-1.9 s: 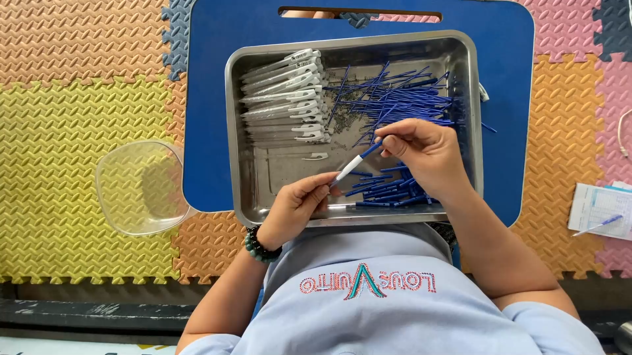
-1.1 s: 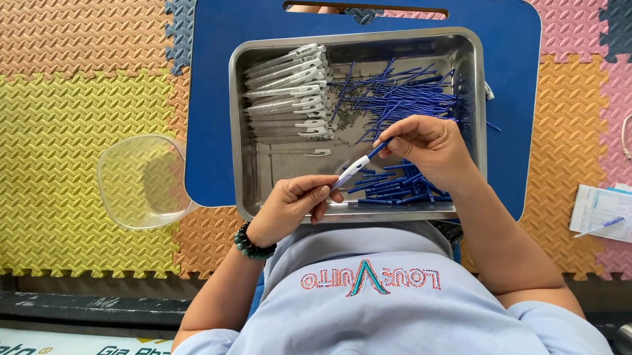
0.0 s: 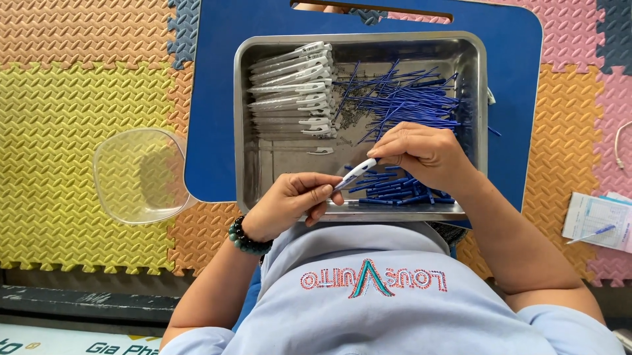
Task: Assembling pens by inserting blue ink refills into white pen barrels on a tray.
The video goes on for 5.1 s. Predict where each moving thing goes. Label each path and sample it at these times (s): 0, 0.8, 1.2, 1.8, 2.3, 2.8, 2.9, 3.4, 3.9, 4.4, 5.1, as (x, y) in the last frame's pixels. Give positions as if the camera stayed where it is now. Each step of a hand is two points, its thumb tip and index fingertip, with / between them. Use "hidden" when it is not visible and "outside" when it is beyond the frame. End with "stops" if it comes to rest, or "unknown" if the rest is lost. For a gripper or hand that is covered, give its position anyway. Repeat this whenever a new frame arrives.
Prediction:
white pen barrel: (345, 181) (123, 173) (162, 158) stops
white pen barrel: (304, 151) (304, 151) (307, 149) (330, 157) (334, 159) (329, 145) (329, 143) (332, 147) (335, 152) (319, 144) (334, 148)
blue pen plunger: (377, 159) hidden hidden hidden hidden hidden hidden hidden hidden hidden (366, 133)
blue ink refill: hidden hidden hidden hidden hidden hidden (379, 112) (374, 126) (371, 129) (316, 154) hidden
left hand: (331, 188)/(345, 179) (111, 186)/(95, 175) (301, 159)/(309, 155) (329, 159)/(334, 152) (333, 161)/(339, 153) (329, 145)/(336, 136) (329, 145)/(336, 136) (330, 149)/(334, 140) (332, 153)/(340, 143) (319, 139)/(325, 125) (333, 148)/(340, 137)
right hand: (377, 158)/(370, 156) (350, 143)/(358, 141) (362, 141)/(362, 135) (368, 137)/(364, 132) (366, 143)/(355, 138) (386, 115)/(392, 114) (390, 109)/(391, 109) (391, 117)/(385, 117) (382, 118)/(375, 102) (359, 173)/(366, 165) (375, 131)/(371, 128)

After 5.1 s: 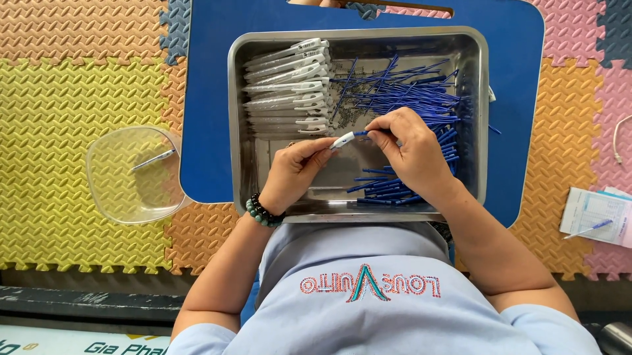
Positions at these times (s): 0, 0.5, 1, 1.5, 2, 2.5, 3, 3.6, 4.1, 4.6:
white pen barrel: (331, 148) (335, 151) (339, 154) (340, 149) (321, 131) (326, 135) (285, 117) (164, 161) stops
white pen barrel: hidden hidden hidden hidden hidden hidden hidden hidden (286, 95) (342, 138)
left hand: (330, 148)/(337, 137) (333, 151)/(340, 142) (336, 154)/(343, 145) (331, 153)/(338, 148) (312, 136)/(319, 131) (319, 139)/(326, 135) (274, 130)/(279, 118) (145, 133)/(136, 121) (275, 99)/(276, 88) (338, 143)/(344, 136)
right hand: (372, 131)/(369, 128) (381, 129)/(374, 122) (370, 140)/(370, 139) (372, 126)/(371, 126) (352, 108)/(350, 113) (357, 105)/(358, 126) (381, 95)/(380, 107) (361, 124)/(359, 133) (370, 106)/(368, 104) (369, 110)/(375, 102)

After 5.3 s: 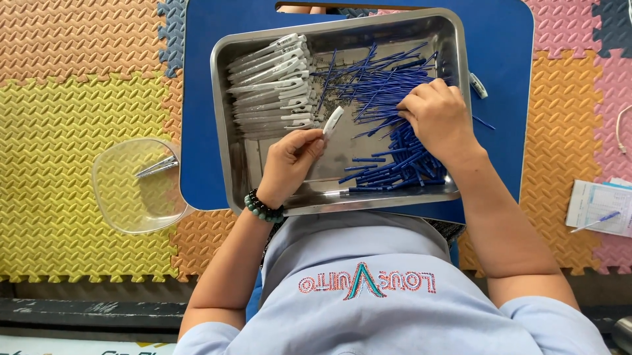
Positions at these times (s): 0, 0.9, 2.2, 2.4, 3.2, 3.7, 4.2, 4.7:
white pen barrel: (325, 135) (327, 137) (334, 144) (336, 145) (340, 146) (340, 149) (341, 150) (150, 136)
blue ink refill: (395, 108) (382, 108) hidden hidden hidden hidden hidden hidden
left hand: (319, 141)/(323, 133) (321, 143)/(325, 136) (328, 150)/(332, 140) (329, 151)/(335, 144) (332, 153)/(338, 146) (332, 154)/(339, 146) (331, 155)/(341, 148) (151, 146)/(149, 138)
right hand: (400, 111)/(403, 107) (400, 102)/(398, 103) (379, 126)/(377, 121) (382, 121)/(375, 120) (373, 119)/(370, 117) (369, 122)/(365, 121) (370, 126)/(366, 124) (375, 122)/(376, 120)

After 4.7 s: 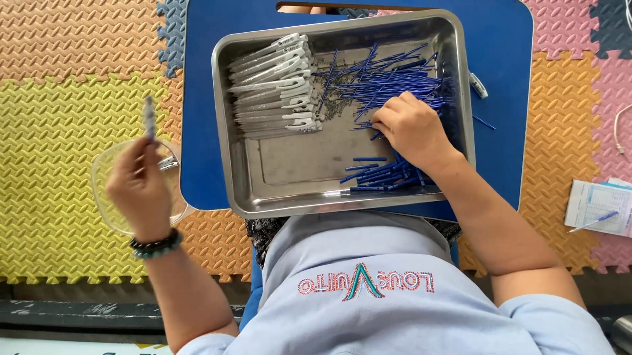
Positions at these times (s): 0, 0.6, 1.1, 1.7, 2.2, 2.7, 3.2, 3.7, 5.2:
white pen barrel: (150, 136) (165, 178) (173, 203) stops
white pen barrel: hidden hidden (294, 130) (311, 125) (337, 139) (339, 144) (341, 147) (342, 145) (334, 139)
left hand: (150, 147)/(149, 138) (203, 128)/(205, 115) (283, 132)/(283, 117) (311, 132)/(316, 120) (338, 142)/(347, 122) (339, 148)/(350, 129) (342, 152)/(350, 133) (341, 152)/(348, 137) (337, 144)/(345, 113)
right hand: (375, 123)/(376, 120) (370, 127)/(375, 124) (371, 117)/(370, 112) (376, 112)/(373, 106) (371, 121)/(366, 115) (366, 124)/(361, 120) (367, 127)/(360, 119) (363, 122)/(362, 112) (372, 130)/(377, 126)

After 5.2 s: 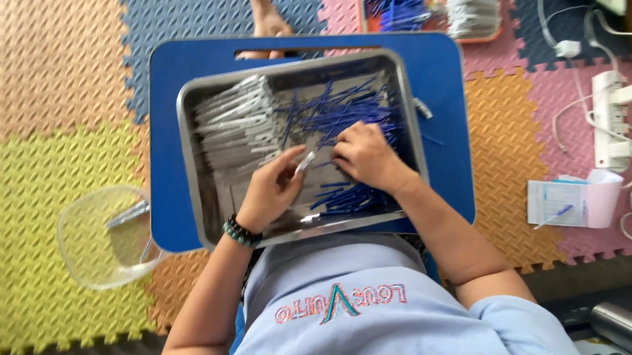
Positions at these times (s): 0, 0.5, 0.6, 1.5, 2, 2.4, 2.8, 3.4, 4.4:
white pen barrel: (298, 172) (299, 177) (298, 178) (305, 187) (291, 174) (293, 180) (287, 172) (294, 173) (303, 168)
blue pen plunger: hidden hidden hidden hidden hidden (340, 165) (324, 147) (312, 152) (325, 142)
blue ink refill: (329, 163) (326, 149) (324, 148) (322, 167) hidden hidden hidden hidden hidden
left hand: (302, 176)/(305, 147) (299, 186)/(308, 155) (300, 187)/(307, 154) (306, 195)/(316, 167) (292, 180)/(287, 135) (295, 180)/(297, 144) (290, 171)/(284, 138) (296, 177)/(298, 151) (301, 176)/(305, 167)
right hand: (334, 159)/(338, 155) (334, 145)/(332, 143) (335, 146)/(333, 144) (330, 161)/(321, 159) (349, 127)/(346, 113) (345, 161)/(347, 158) (332, 149)/(328, 146) (322, 150)/(313, 147) (330, 134)/(325, 134)

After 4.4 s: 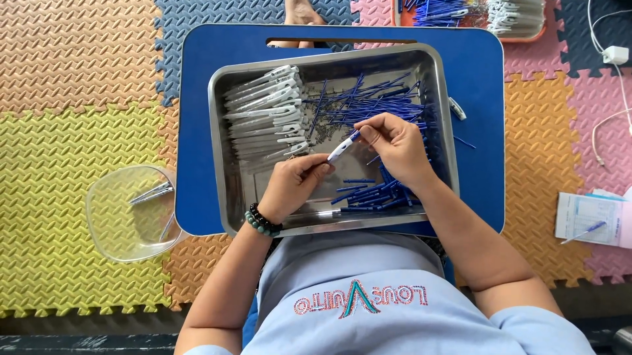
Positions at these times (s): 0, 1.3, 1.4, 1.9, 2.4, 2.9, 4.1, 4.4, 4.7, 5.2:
white pen barrel: (330, 160) (331, 164) (331, 163) (146, 162) (154, 190) (161, 218) stops
white pen barrel: hidden hidden hidden hidden hidden (282, 158) (331, 170) (329, 164) (325, 162) (320, 159)
left hand: (327, 168)/(332, 159) (326, 171)/(332, 162) (326, 171)/(331, 163) (150, 167)/(145, 158) (147, 170)/(143, 162) (276, 170)/(275, 153) (329, 180)/(331, 169) (328, 175)/(332, 164) (327, 171)/(329, 160) (321, 167)/(321, 157)
right hand: (362, 127)/(356, 127) (354, 138)/(349, 141) (355, 138)/(348, 139) (369, 142)/(370, 135) (366, 137)/(366, 135) (357, 144)/(365, 142) (356, 147)/(348, 144) (358, 137)/(350, 129) (371, 117)/(369, 115) (372, 112)/(369, 115)

